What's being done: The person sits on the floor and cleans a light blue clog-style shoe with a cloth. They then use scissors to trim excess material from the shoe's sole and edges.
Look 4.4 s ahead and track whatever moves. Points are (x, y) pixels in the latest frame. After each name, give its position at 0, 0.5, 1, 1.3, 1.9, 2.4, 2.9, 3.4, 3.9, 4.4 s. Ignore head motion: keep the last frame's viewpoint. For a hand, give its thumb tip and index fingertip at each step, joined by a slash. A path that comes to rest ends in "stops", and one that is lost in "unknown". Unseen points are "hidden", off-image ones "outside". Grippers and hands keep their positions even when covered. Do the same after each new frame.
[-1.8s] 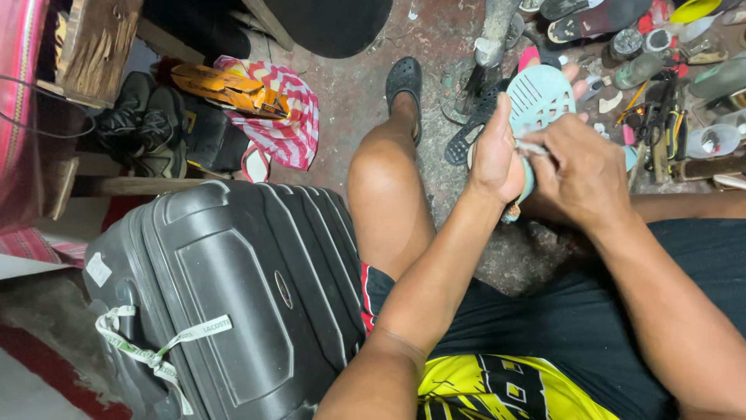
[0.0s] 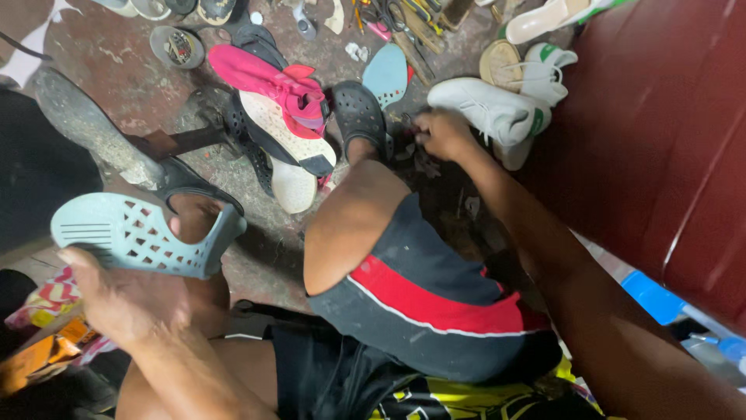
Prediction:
light blue perforated clog piece: (146, 237) (141, 226) (174, 225) (182, 215) (68, 306) (79, 338) (173, 274) (108, 143) (99, 116) (95, 112)
large metal scissors: hidden hidden (387, 28) (370, 5) (125, 275) (54, 316) (131, 185) (91, 134) (79, 116) (83, 114)
left hand: (64, 263)/(100, 211) (64, 243)/(111, 199) (129, 228)/(141, 204) (172, 201)/(168, 177) (21, 298)/(26, 274) (23, 346)/(36, 308) (100, 271)/(114, 242) (68, 134)/(85, 136) (58, 108)/(51, 100) (57, 102)/(48, 91)
right hand: (416, 140)/(418, 128) (359, 18)/outside (402, 43)/(399, 46) (412, 48)/(415, 57) (199, 286)/(235, 289) (145, 351)/(165, 329) (56, 176)/(91, 139) (102, 153)/(92, 138) (93, 124)/(89, 103) (100, 130)/(96, 114)

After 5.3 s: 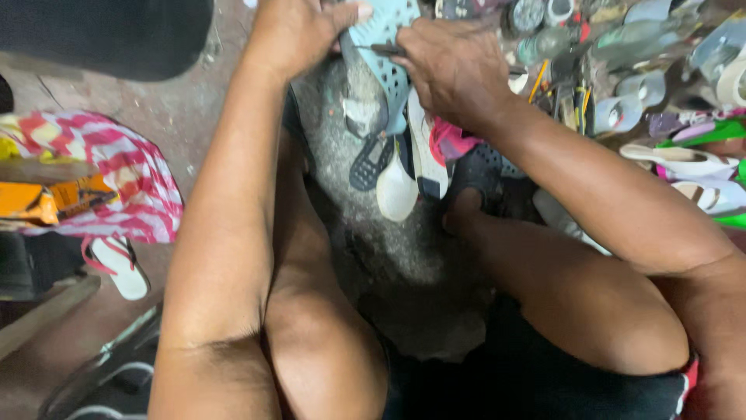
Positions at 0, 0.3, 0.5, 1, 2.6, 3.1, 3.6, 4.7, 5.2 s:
light blue perforated clog piece: (388, 52) (384, 44) (383, 46) hidden hidden hidden (370, 89) (364, 78) (366, 82)
large metal scissors: (402, 51) (401, 42) (401, 49) (443, 67) (374, 114) (397, 58) (420, 59) (413, 66) (411, 71)
right hand: (401, 61)/(412, 49) (406, 57)/(418, 46) (398, 61)/(410, 53) (432, 45)/(429, 36) (377, 105)/(387, 99) (386, 82)/(400, 76) (405, 77)/(408, 70) (406, 71)/(415, 55) (399, 70)/(411, 55)

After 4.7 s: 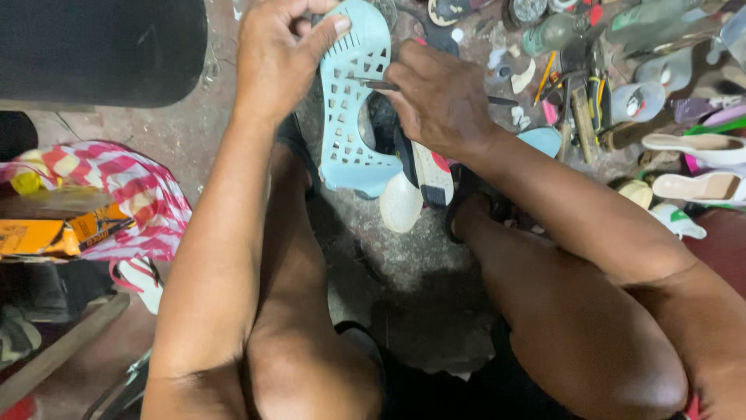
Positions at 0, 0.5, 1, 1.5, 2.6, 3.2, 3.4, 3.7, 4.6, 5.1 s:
light blue perforated clog piece: (345, 103) (347, 107) (345, 105) (340, 99) (332, 102) (330, 105) (330, 99) stops
large metal scissors: (394, 86) (391, 93) (389, 65) (397, 43) (390, 64) (390, 43) (393, 44) (396, 51) (388, 66) (387, 87)
left hand: (344, 26)/(331, 13) (340, 24)/(328, 15) (345, 23)/(332, 13) (329, 29)/(320, 15) (339, 27)/(329, 15) (340, 25)/(329, 14) (340, 24)/(327, 14) (339, 24)/(328, 15) (339, 21)/(320, 24) (337, 21)/(322, 19)
right hand: (388, 91)/(395, 76) (380, 93)/(389, 78) (375, 90)/(388, 76) (397, 53)/(407, 41) (401, 75)/(406, 60) (388, 59)/(404, 49) (384, 62)/(398, 51) (384, 70)/(399, 57) (382, 77)/(387, 63) (376, 86)/(385, 72)

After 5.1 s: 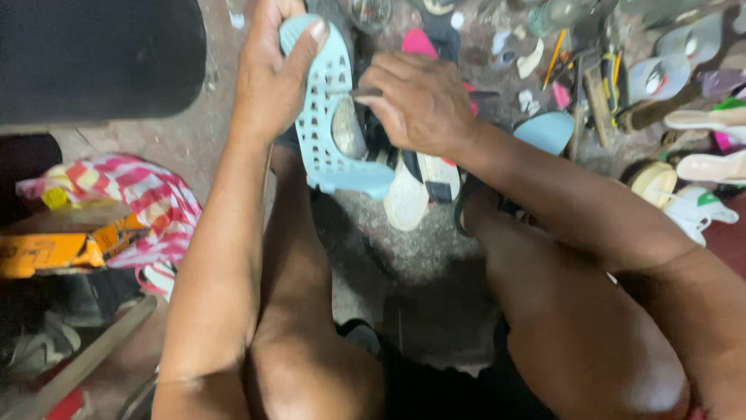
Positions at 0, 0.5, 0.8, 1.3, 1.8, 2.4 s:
light blue perforated clog piece: (318, 107) (318, 108) (316, 107) (319, 108) (322, 107) (322, 78)
large metal scissors: (375, 93) (387, 62) (378, 71) (384, 75) (375, 84) (376, 71)
left hand: (319, 31)/(304, 30) (324, 32)/(306, 28) (324, 33)/(306, 29) (326, 32)/(309, 31) (323, 33)/(306, 30) (347, 44)/(314, 14)
right hand: (364, 93)/(372, 78) (385, 80)/(387, 68) (396, 93)/(387, 73) (382, 88)/(389, 75) (386, 106)/(381, 88) (369, 90)/(389, 70)

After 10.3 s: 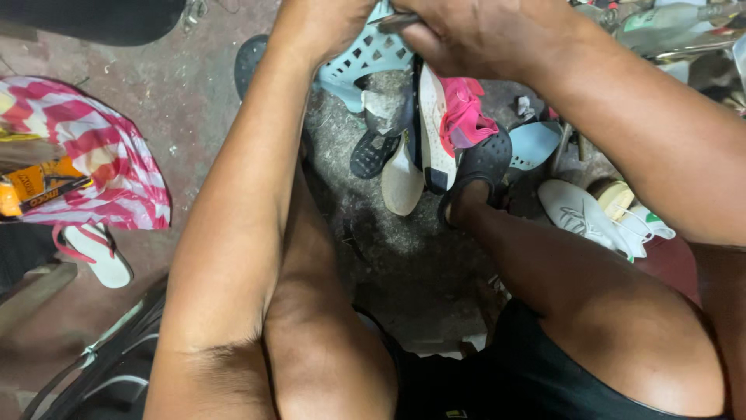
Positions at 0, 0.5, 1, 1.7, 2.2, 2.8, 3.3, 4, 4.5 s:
light blue perforated clog piece: hidden (367, 52) (384, 38) (430, 3) (380, 49) (381, 17) (377, 15) (373, 21) (367, 25)
large metal scissors: hidden (415, 10) (463, 8) (525, 38) (477, 33) outside (447, 2) outside outside

